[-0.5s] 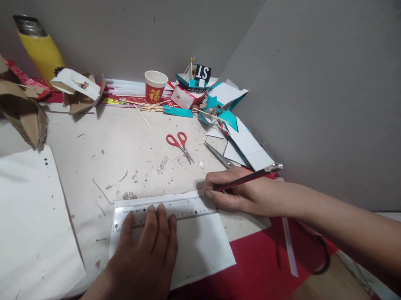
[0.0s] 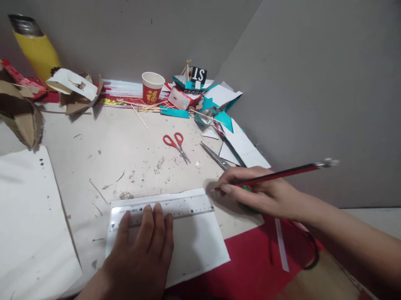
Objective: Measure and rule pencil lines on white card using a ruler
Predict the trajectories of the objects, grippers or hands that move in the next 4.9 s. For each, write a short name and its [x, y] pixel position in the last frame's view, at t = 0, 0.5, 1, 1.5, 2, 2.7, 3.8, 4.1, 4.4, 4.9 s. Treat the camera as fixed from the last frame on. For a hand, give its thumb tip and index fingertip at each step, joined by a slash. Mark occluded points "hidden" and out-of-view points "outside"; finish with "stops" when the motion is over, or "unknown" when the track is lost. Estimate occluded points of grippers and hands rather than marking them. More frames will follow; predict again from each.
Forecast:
red and black pencil: [268, 178] [254, 237] [241, 243] [250, 260] [252, 267] [223, 217] [248, 201] [248, 201] [250, 203] [251, 205]
clear plastic ruler: [161, 210] [160, 224] [170, 238] [175, 253] [178, 271] [145, 294] stops
white card with pencil lines: [168, 238] [168, 238] [168, 238] [168, 238] [168, 238] [166, 248] [164, 215] [164, 214] [165, 214] [166, 217]
left hand: [187, 288]/[171, 221] [179, 281]/[169, 230] [173, 274]/[177, 245] [174, 286]/[180, 253] [170, 284]/[173, 252] [129, 229]/[118, 209] [122, 186]/[137, 177] [125, 187]/[140, 176] [126, 189]/[141, 176] [123, 190]/[139, 179]
right hand: [223, 187]/[223, 195] [223, 217]/[213, 200] [222, 228]/[212, 208] [229, 247]/[221, 224] [229, 251]/[221, 226] [208, 224]/[198, 187] [207, 196]/[200, 200] [204, 192]/[200, 204] stops

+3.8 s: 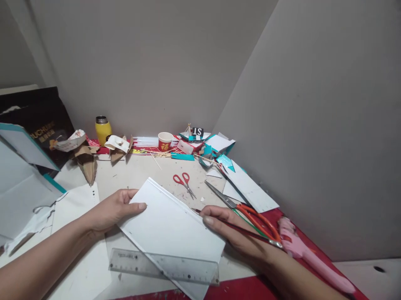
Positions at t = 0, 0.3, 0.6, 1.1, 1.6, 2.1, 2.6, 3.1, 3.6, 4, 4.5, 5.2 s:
red and black pencil: [235, 227] [237, 229] [238, 230] [238, 232] [239, 231] [240, 227] [247, 224] [250, 224] [252, 228] [254, 220] [261, 220] [196, 283]
clear plastic ruler: [164, 267] [164, 267] [164, 267] [164, 267] [164, 267] [164, 267] [164, 267] [164, 267] [164, 267] [164, 267] [164, 267] [151, 284]
white card with pencil lines: [174, 232] [175, 233] [175, 233] [176, 235] [175, 233] [173, 230] [170, 224] [168, 219] [167, 214] [176, 215] [183, 195] [125, 201]
left hand: [149, 207]/[157, 204] [150, 209]/[159, 204] [151, 209]/[159, 204] [149, 210]/[158, 205] [149, 208]/[157, 205] [148, 206]/[156, 200] [147, 202]/[155, 194] [146, 197]/[153, 190] [145, 196]/[151, 190] [142, 193]/[143, 195] [143, 196]/[145, 194] [118, 166]/[115, 156]
right hand: [203, 220]/[203, 227] [203, 219]/[203, 232] [204, 220]/[205, 233] [203, 220]/[204, 233] [203, 219]/[203, 231] [208, 214]/[203, 224] [213, 207]/[205, 223] [218, 206]/[211, 226] [213, 207]/[211, 224] [213, 204]/[210, 214] [219, 198]/[219, 205] outside/[177, 285]

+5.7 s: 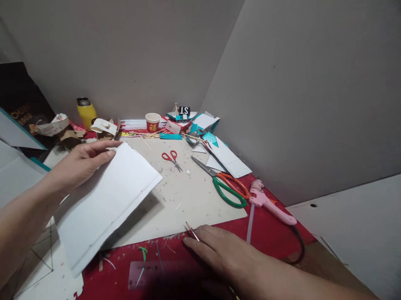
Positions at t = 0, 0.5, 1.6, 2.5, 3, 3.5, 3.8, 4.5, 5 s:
red and black pencil: [204, 252] hidden [332, 244] [269, 222] [218, 225] [204, 214] [231, 221] [227, 216] [221, 206]
clear plastic ruler: [168, 274] hidden [262, 199] [220, 185] [181, 208] [167, 202] [169, 202] [170, 200] [172, 200]
white card with pencil lines: [107, 204] [143, 247] [132, 182] [167, 228] [173, 228] [172, 224] stops
left hand: [119, 152]/[121, 145] [179, 195]/[173, 205] [151, 148]/[147, 143] [153, 260]/[157, 221] [160, 265]/[162, 233] [162, 258]/[162, 209] [162, 260]/[162, 212] [160, 251]/[164, 211] [148, 238]/[162, 216]
right hand: [207, 272]/[184, 246] [224, 288]/[217, 288] [269, 215]/[266, 219] [226, 203]/[218, 191] [195, 215]/[187, 201] [187, 212]/[178, 197] [212, 215]/[204, 196] [208, 208]/[200, 194] [211, 208]/[201, 196]

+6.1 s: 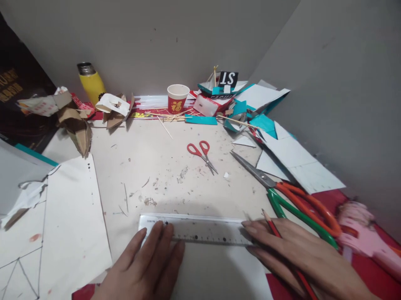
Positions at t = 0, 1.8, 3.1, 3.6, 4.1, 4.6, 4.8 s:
red and black pencil: [289, 257] [300, 271] [308, 279] [310, 277] [308, 272] [302, 267] [308, 277]
right hand: [260, 246]/[241, 227] [263, 248]/[249, 235] [262, 249]/[253, 231] [265, 248]/[254, 228] [265, 248]/[255, 230] [263, 247]/[251, 228] [263, 247]/[252, 227]

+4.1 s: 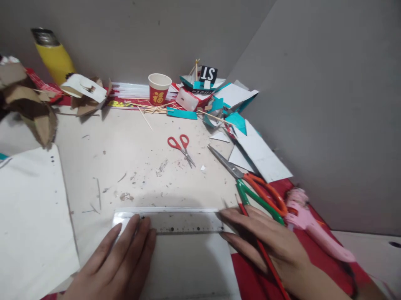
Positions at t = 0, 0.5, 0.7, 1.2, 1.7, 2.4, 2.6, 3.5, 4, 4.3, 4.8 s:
red and black pencil: [261, 248] [257, 245] [260, 252] [262, 249] [262, 249] [260, 248] [257, 244] [252, 234] [257, 244] stops
right hand: [230, 232]/[222, 217] [228, 231]/[219, 216] [228, 231]/[221, 215] [226, 233]/[221, 207] [226, 233]/[223, 204] [225, 232]/[222, 209] [226, 230]/[220, 210] stops

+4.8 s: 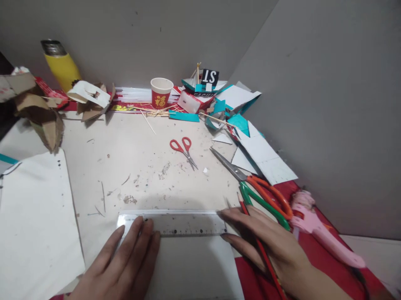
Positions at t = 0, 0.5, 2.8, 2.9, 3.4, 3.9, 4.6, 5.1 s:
red and black pencil: [261, 247] [258, 239] [269, 270] [263, 266] [259, 260] [263, 266] [264, 268] [268, 274]
right hand: [231, 232]/[222, 215] [230, 231]/[221, 215] [239, 249]/[223, 238] [237, 249]/[221, 236] [236, 249]/[220, 235] [235, 249]/[220, 237] [235, 247]/[220, 235] [239, 249]/[222, 238]

